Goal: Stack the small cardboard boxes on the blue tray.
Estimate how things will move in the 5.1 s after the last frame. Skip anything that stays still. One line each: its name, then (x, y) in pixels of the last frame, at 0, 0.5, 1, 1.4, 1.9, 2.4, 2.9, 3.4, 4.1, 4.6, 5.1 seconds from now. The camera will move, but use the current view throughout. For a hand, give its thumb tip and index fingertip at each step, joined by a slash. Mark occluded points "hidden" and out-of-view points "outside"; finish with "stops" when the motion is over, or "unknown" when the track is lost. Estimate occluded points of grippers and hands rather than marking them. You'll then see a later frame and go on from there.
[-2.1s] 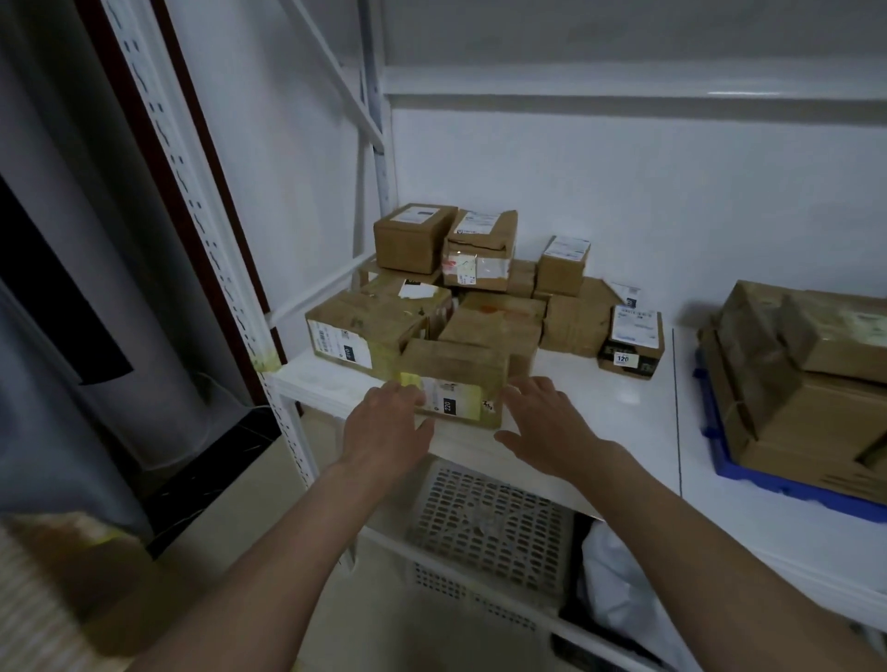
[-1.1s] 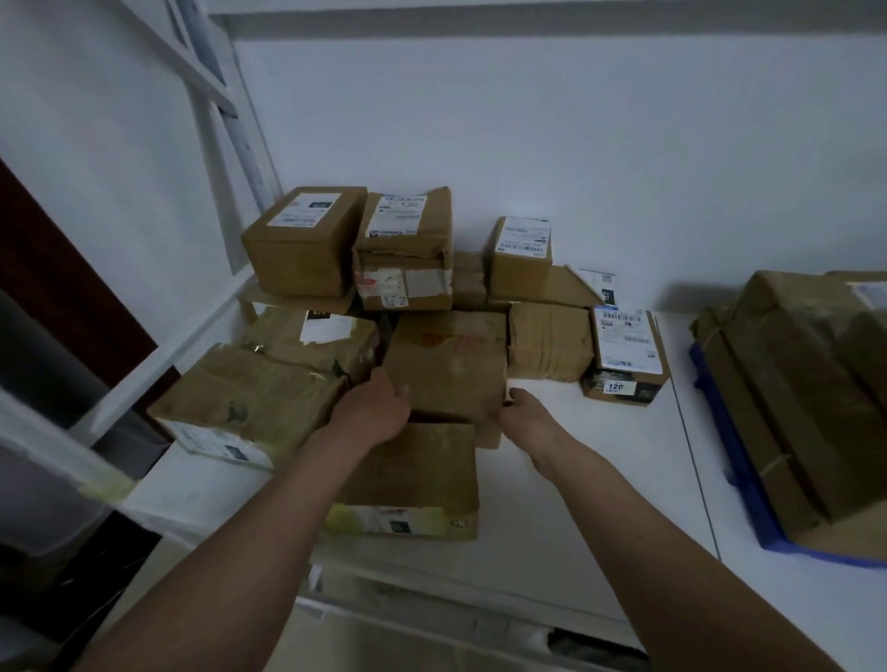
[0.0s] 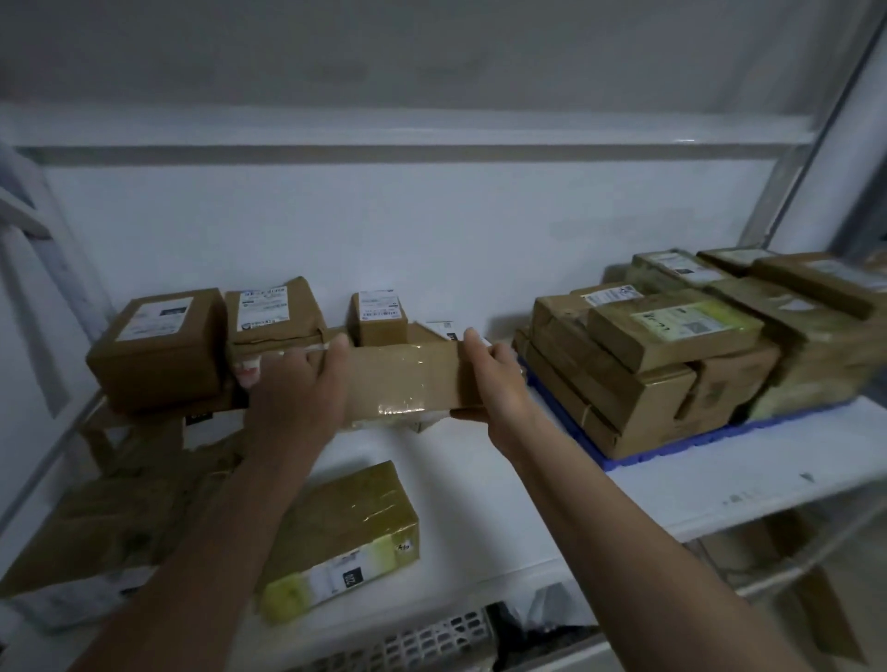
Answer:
flat cardboard box with red print: (399, 381) (443, 360) (546, 276) (626, 225) (611, 232) (604, 245) (612, 275) stops
left hand: (338, 331)/(326, 381) (377, 353)/(390, 371) (504, 296)/(501, 289) (597, 232)/(575, 233) (556, 226)/(561, 221) (543, 214)/(554, 231) (571, 250)/(569, 254) (575, 261)/(561, 259) (569, 270)/(558, 261) (569, 267)/(555, 260) (579, 256)/(554, 264)
right hand: (466, 332)/(466, 356) (529, 337)/(522, 340) (632, 273)/(606, 250) (694, 225)/(681, 210) (664, 218)/(680, 196) (654, 223)/(656, 230) (653, 259)/(645, 266) (644, 263)/(639, 271) (641, 266)/(638, 273) (644, 261)/(641, 270) (648, 266)/(641, 260)

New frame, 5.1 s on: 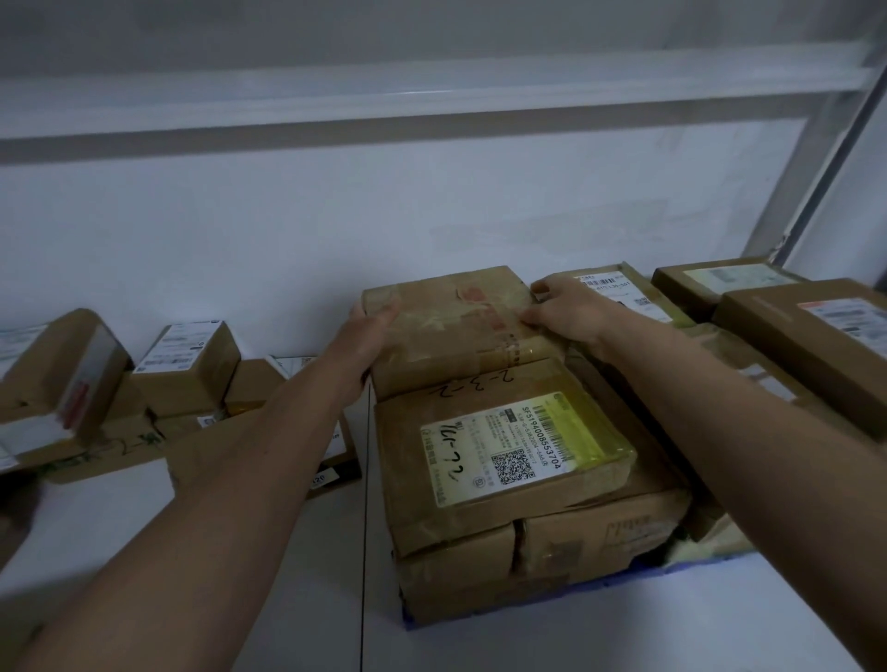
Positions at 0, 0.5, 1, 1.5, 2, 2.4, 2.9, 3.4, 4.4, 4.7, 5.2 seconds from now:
flat cardboard box with red print: (460, 330) (458, 331) (458, 334) (440, 333) stops
left hand: (402, 296)/(388, 301) (398, 313)/(382, 318) (387, 300)/(354, 293) (390, 316)/(380, 290) (227, 448)/(209, 421) outside outside outside outside outside outside
right hand: (508, 314)/(522, 296) (515, 320)/(521, 304) (513, 311)/(527, 280) (447, 325)/(441, 274) (300, 399)/(273, 332) outside outside outside outside outside unknown

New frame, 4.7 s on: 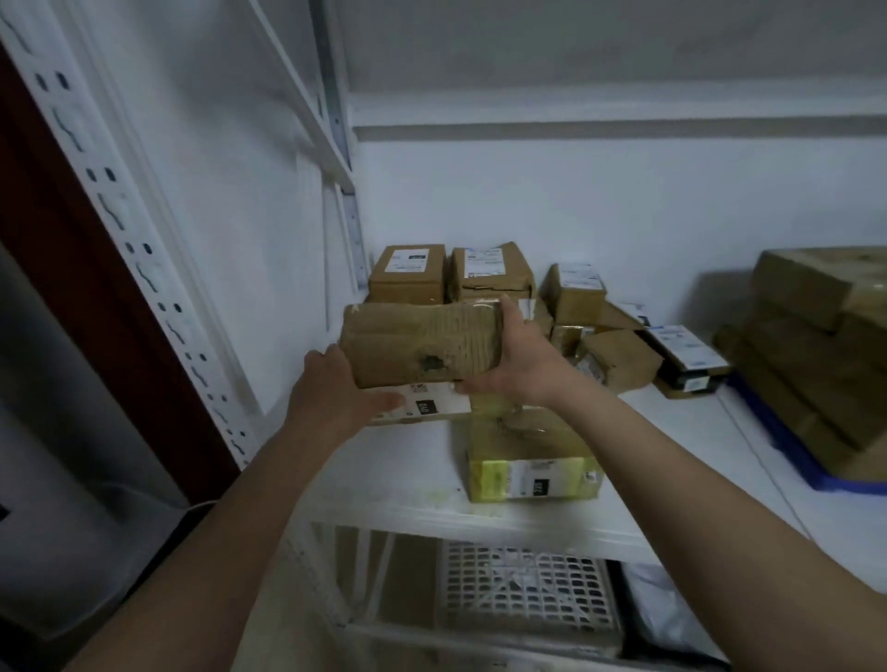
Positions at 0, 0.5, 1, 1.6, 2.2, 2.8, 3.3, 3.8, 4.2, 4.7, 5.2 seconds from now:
worn taped cardboard box with side label: (423, 358) (583, 424) (824, 492) outside outside outside outside outside outside outside outside
left hand: (406, 395)/(349, 352) (565, 468)/(509, 399) (867, 545)/(753, 442) outside outside outside outside outside outside outside outside
right hand: (450, 396)/(493, 297) (612, 513)/(701, 376) outside outside outside outside outside outside outside outside outside

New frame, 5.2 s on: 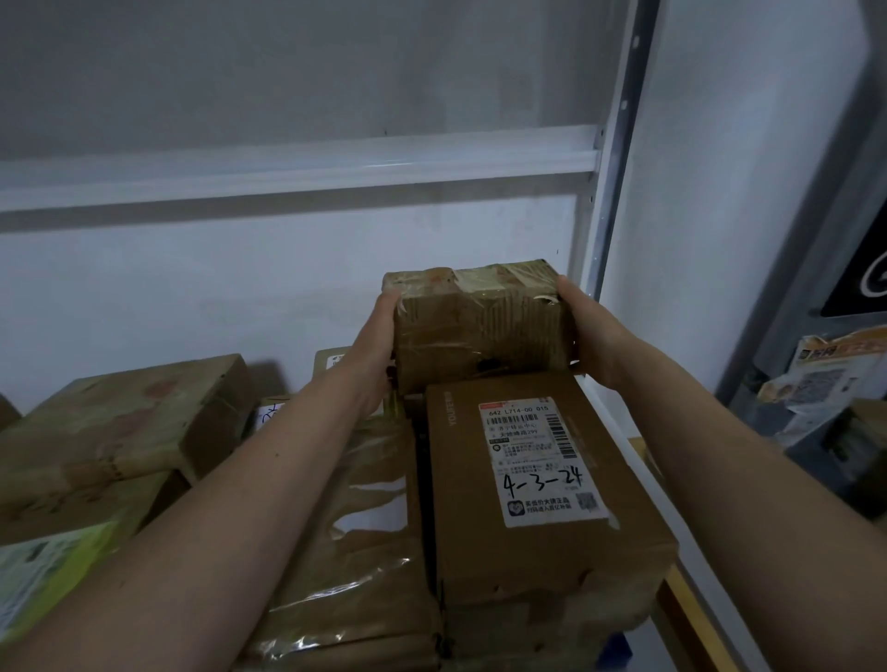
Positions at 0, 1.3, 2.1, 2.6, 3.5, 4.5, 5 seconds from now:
worn taped cardboard box with side label: (478, 323) (478, 329) (476, 332) (437, 341) stops
left hand: (404, 286)/(441, 317) (419, 301)/(397, 303) (400, 301)/(425, 330) (330, 375)/(310, 341) outside outside outside
right hand: (548, 274)/(528, 310) (567, 280)/(537, 295) (549, 289)/(537, 318) (426, 336)/(435, 287) outside outside outside

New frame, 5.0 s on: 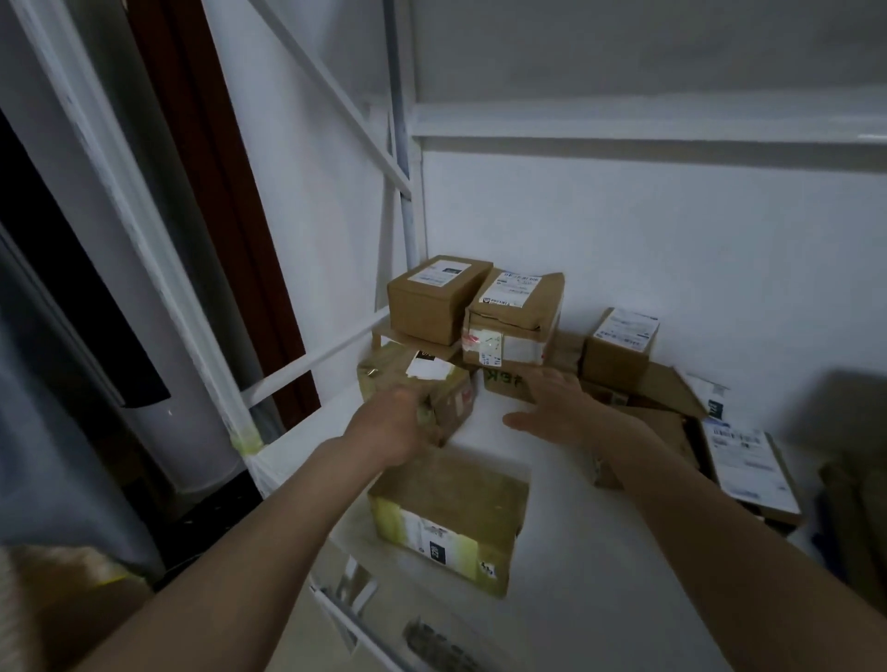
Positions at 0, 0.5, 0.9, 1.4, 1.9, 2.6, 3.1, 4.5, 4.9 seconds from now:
dented cardboard box with white and red tape: (513, 319) (511, 321) (523, 322) (569, 272) outside hidden outside outside outside
left hand: (435, 430)/(439, 387) (485, 366)/(470, 333) (496, 341)/(474, 301) (539, 318)/(510, 250) (869, 389)/(805, 240) unknown
right hand: (502, 415)/(514, 362) (500, 344)/(525, 328) (518, 315)/(539, 315) (551, 290)/(592, 266) outside unknown

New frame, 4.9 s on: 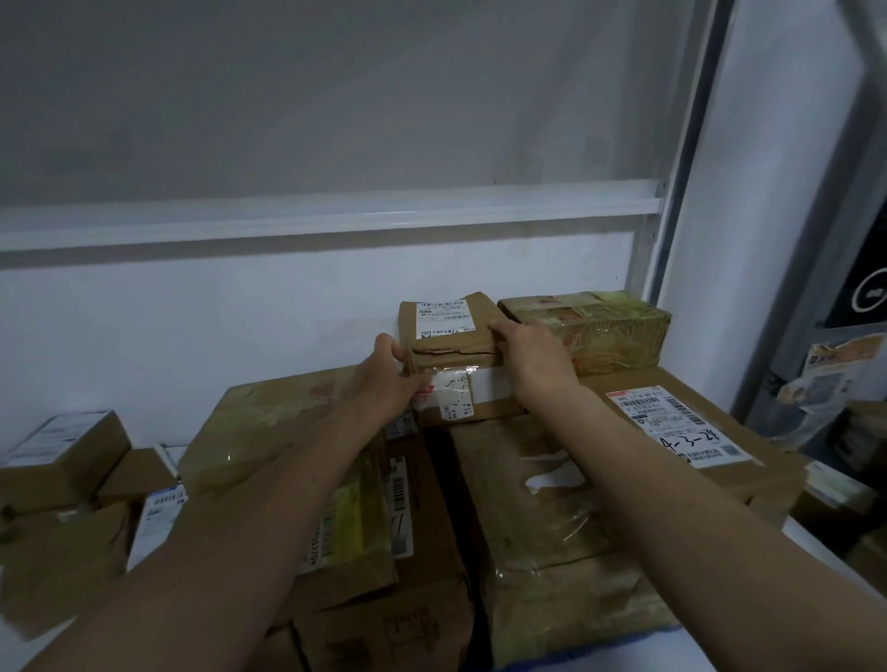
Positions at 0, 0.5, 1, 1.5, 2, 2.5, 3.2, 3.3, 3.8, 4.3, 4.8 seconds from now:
left hand: (430, 373)/(405, 359) (429, 378)/(407, 366) (391, 371)/(382, 335) (221, 467)/(203, 434) outside outside outside outside outside outside outside
right hand: (508, 341)/(491, 324) (509, 346)/(505, 335) (425, 384)/(424, 321) (291, 436)/(281, 377) outside outside outside outside outside outside outside

